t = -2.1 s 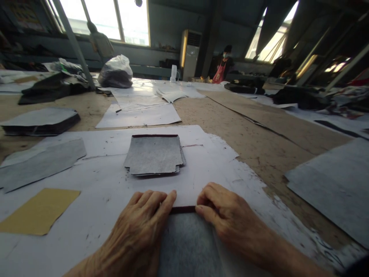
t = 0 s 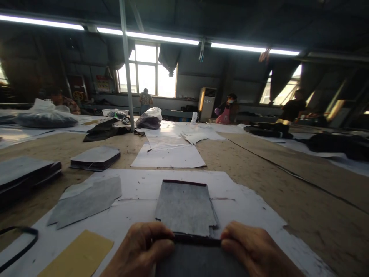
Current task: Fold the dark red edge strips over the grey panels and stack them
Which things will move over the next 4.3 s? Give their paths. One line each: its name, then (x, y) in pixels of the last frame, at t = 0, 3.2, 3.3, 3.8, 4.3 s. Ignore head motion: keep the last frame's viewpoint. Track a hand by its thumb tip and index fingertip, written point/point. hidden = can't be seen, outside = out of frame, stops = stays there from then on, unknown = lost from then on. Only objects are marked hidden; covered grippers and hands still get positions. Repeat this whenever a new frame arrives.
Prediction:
grey panel with dark red edge: (196, 260) (181, 200) stops
left hand: (172, 238)/(175, 241) (187, 264)/(198, 249) (190, 262)/(201, 247) (208, 270)/(222, 257) (205, 265)/(224, 273)
right hand: (224, 228)/(227, 244) outside outside outside/(235, 265) outside

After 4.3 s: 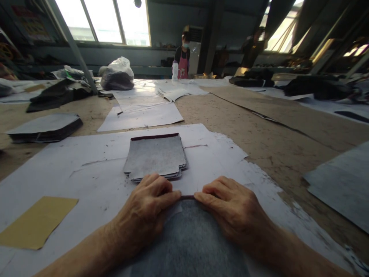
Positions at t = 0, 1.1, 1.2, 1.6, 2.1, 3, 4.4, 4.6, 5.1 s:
grey panel with dark red edge: (189, 239) hidden hidden hidden (181, 218) (164, 242) (158, 229) (156, 228) (161, 236)
right hand: (207, 199)/(195, 198) (201, 212)/(198, 209) unknown

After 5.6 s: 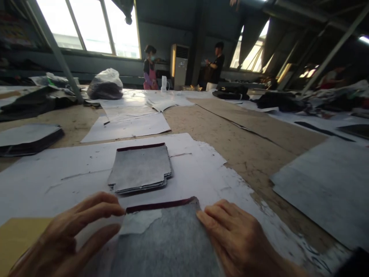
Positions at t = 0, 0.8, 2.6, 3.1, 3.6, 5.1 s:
grey panel with dark red edge: (164, 242) (186, 235) (169, 245) (173, 253) (178, 250) (169, 209)
white backing scrap: (140, 222) (140, 222) (140, 222) (140, 222) (150, 231) (145, 223)
left hand: (117, 226)/(125, 209) (179, 208)/(195, 204) (124, 220)/(153, 206) (124, 215)/(149, 194) (138, 221)/(139, 229) (135, 217)/(132, 231)
right hand: (212, 225)/(196, 220) (211, 217)/(197, 205) (219, 202)/(203, 199) (186, 202)/(180, 200) (168, 186)/(168, 197) (154, 218)/(155, 222)

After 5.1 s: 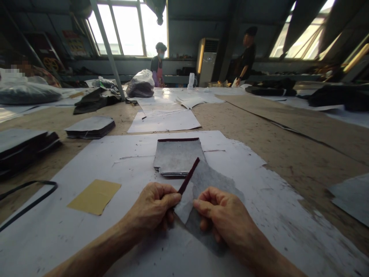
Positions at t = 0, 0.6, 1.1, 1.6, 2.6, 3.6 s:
grey panel with dark red edge: (212, 196) (220, 195) (219, 195) (215, 195) stops
white backing scrap: (186, 205) (189, 201) (191, 202) (190, 201) (193, 203) (193, 206)
left hand: (184, 196)/(180, 207) (189, 197)/(181, 211) (192, 207)/(180, 218) (186, 205)/(179, 212) (186, 213)/(180, 219) (183, 216)/(179, 223)
right hand: (197, 201)/(199, 205) (189, 210)/(194, 215) (190, 217)/(191, 226) (193, 203)/(195, 214) (189, 216)/(194, 227) (192, 215)/(192, 223)

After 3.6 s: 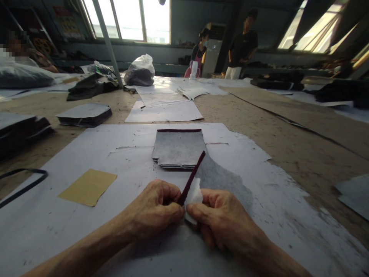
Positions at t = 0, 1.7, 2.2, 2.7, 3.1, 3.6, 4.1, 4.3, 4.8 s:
grey panel with dark red edge: (218, 192) (223, 193) (221, 196) (219, 198) (218, 200) (216, 204) (218, 209) (217, 211) (216, 212)
white backing scrap: (193, 200) (195, 207) (195, 209) (196, 211) (196, 212) (193, 216) (191, 222) (197, 223) (200, 228)
left hand: (183, 211)/(178, 218) (188, 202)/(179, 212) unknown

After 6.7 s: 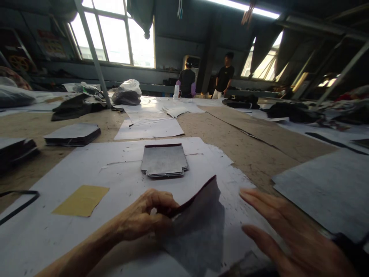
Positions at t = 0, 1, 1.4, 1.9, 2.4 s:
grey panel with dark red edge: (196, 227) (185, 225) (184, 225) (177, 211) (179, 190)
left hand: (170, 223)/(178, 222) (157, 219)/(168, 212) (147, 217)/(149, 222) (166, 204)/(172, 197) (155, 173)/(158, 178)
right hand: (240, 224)/(233, 195) (201, 210)/(182, 199) (205, 212)/(185, 200) (193, 192)/(183, 194) (195, 169)/(195, 179)

